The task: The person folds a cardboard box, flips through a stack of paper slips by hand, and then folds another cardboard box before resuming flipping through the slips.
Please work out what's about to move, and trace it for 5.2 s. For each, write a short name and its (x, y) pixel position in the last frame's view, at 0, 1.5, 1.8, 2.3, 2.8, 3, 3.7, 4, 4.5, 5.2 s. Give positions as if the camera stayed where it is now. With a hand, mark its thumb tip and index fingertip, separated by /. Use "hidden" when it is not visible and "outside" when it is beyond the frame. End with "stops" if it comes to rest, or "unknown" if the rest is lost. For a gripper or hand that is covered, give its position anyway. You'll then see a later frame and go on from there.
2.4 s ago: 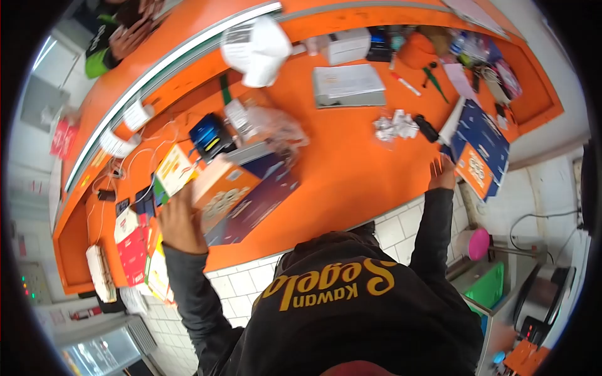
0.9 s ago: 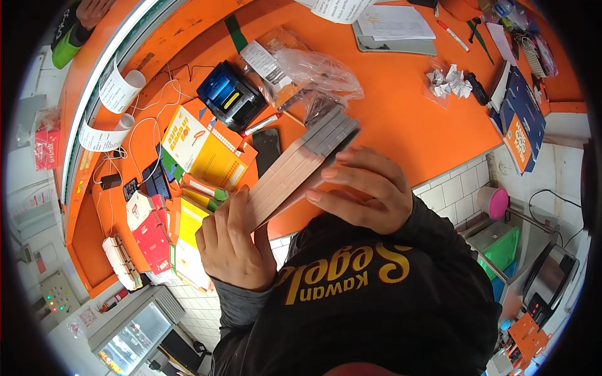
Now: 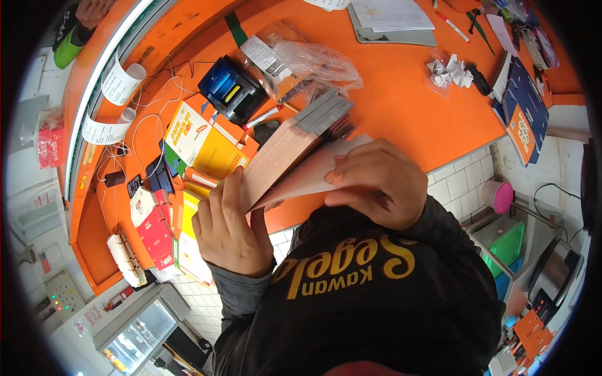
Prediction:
right hand: (333, 200)/(334, 172) (341, 181)/(329, 134) (344, 177)/(334, 142) (339, 177)/(330, 139) (342, 180)/(328, 141) (339, 176)/(330, 135) (342, 176)/(324, 144) (342, 166)/(331, 144) (339, 171)/(325, 145) (338, 174)/(326, 143)

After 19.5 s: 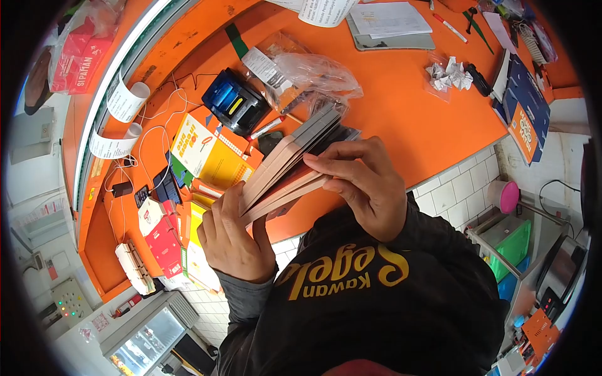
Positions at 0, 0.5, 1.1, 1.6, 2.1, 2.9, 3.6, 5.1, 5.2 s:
right hand: (325, 187)/(311, 158) (325, 184)/(318, 158) (325, 197)/(324, 169) (319, 206)/(309, 159) (322, 197)/(314, 162) (322, 198)/(312, 163) (324, 197)/(317, 150) (322, 196)/(309, 157) (322, 196)/(310, 155)

